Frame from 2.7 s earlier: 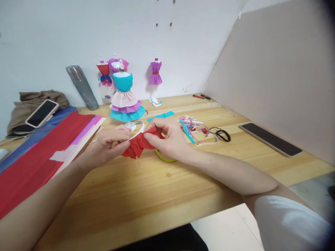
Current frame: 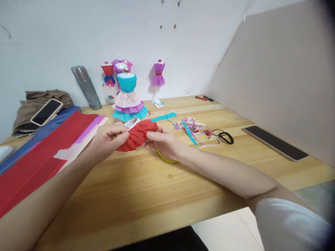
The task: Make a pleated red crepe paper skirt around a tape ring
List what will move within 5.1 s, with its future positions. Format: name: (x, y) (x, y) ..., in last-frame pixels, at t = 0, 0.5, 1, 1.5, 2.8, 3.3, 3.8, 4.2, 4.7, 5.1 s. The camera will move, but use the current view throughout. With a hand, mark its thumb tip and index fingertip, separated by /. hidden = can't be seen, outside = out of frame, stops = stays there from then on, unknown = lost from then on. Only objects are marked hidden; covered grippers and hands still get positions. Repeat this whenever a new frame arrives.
pleated red crepe paper skirt: (138, 135) (136, 138) (137, 137) (141, 140) (143, 143) (141, 144) (142, 143) (143, 144) (143, 145) (146, 145)
white tape ring: (132, 124) (133, 124) (133, 126) (132, 129) (136, 130) (136, 130) (136, 130) (136, 130) (136, 131) (139, 134)
left hand: (129, 133)/(125, 145) (129, 134)/(126, 145) (130, 137)/(123, 146) (130, 139)/(123, 150) (134, 141)/(134, 154) (133, 139)/(132, 152) (135, 140)/(131, 152) (134, 141)/(132, 154) (136, 143)/(131, 155) (134, 144)/(134, 155)
right hand: (145, 135)/(142, 132) (143, 139)/(142, 139) (147, 131)/(143, 131) (145, 131)/(146, 134) (144, 135)/(147, 136) (146, 135)/(151, 137) (145, 136)/(149, 135) (145, 134)/(151, 132) (142, 137)/(148, 135) (145, 126)/(148, 133)

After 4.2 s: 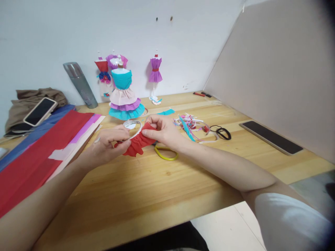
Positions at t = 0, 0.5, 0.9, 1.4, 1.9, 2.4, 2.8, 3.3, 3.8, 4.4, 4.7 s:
pleated red crepe paper skirt: (139, 143) (140, 144) (142, 144) (149, 143) (142, 146) (139, 149) (134, 145) (132, 149) stops
white tape ring: (132, 129) (132, 130) (135, 132) (137, 136) (134, 132) (134, 132) (127, 127) (129, 129) (130, 129) stops
left hand: (131, 140)/(128, 153) (132, 142)/(128, 155) (131, 143)/(130, 155) (125, 149)/(135, 138) (134, 143)/(135, 151) (133, 141)/(128, 157) (125, 137)/(123, 149) (129, 138)/(124, 153) (130, 139)/(127, 152) (132, 140)/(127, 153) (130, 138)/(130, 147)
right hand: (141, 133)/(148, 131) (139, 136)/(144, 133) (141, 124)/(144, 131) (145, 124)/(147, 126) (140, 129)/(146, 134) (142, 130)/(141, 139) (146, 122)/(145, 137) (137, 140)/(143, 146) (131, 140)/(143, 140) (134, 139)/(143, 140) (138, 137)/(144, 138)

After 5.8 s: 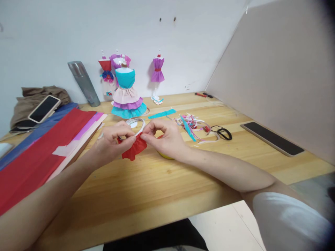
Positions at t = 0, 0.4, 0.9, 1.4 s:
white tape ring: (136, 127) (136, 128) (137, 129) (143, 135)
left hand: (134, 136)/(134, 146) (136, 140)/(130, 153) (133, 137)/(132, 144) (139, 140)/(133, 149)
right hand: (141, 134)/(145, 138) (137, 139)/(152, 131) (142, 130)/(152, 133) (147, 134)/(144, 138)

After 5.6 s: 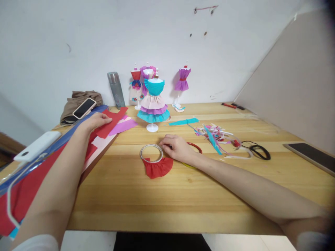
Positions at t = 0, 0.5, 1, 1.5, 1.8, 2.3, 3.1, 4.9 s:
large red crepe paper sheet: (86, 143) (83, 145) (80, 138) (91, 137) (85, 145) (83, 146) (80, 148) hidden
yellow and red handled scissors: (189, 153) (189, 153) (189, 153) (189, 153) (183, 152) stops
left hand: (113, 120)/(109, 123) (90, 129)/(85, 128) (86, 123)/(83, 124) (100, 119)/(94, 119) (101, 151)/(95, 147) unknown
right hand: (164, 145)/(159, 148) (164, 146)/(158, 148) (164, 146)/(158, 148) (167, 143)/(163, 146) (187, 154)/(183, 150) (186, 152)/(174, 146) stops

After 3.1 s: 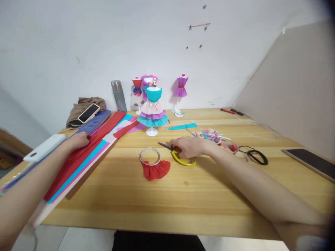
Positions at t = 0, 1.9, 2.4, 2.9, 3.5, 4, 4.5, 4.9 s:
white tape ring: (150, 156) (150, 156) (150, 156) (148, 154) (139, 155) stops
large red crepe paper sheet: (84, 150) hidden (92, 151) (108, 133) (140, 107) (151, 115) (156, 127) (156, 130)
yellow and red handled scissors: (177, 152) (178, 153) (177, 152) (189, 160) stops
right hand: (182, 156)/(172, 150) (181, 155)/(172, 150) (178, 154)/(173, 149) (158, 156)/(155, 157) (191, 104)/(181, 103) (157, 110)/(162, 110) (161, 128)/(161, 126) (161, 130)/(162, 129)

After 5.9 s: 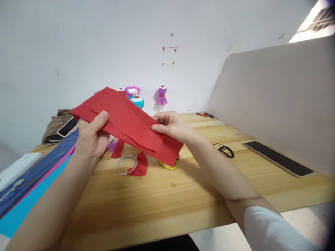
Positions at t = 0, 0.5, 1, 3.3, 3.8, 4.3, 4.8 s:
large red crepe paper sheet: (128, 123) (124, 124) (132, 124) (108, 118) (107, 118) (112, 118) (116, 120)
yellow and red handled scissors: (168, 163) (168, 163) (168, 163) (182, 123) (169, 118) (169, 119) (168, 121)
left hand: (113, 112)/(103, 100) (118, 119)/(107, 113) (125, 123)/(117, 110) (114, 115)/(110, 115) (117, 116)/(112, 116) (121, 118)/(115, 117) (122, 118)/(117, 117)
right hand: (149, 129)/(152, 130) (153, 126)/(151, 126) (155, 123)/(152, 123) (199, 127)/(169, 138) (183, 118)/(165, 138) (182, 112)/(160, 138) (180, 114)/(163, 140)

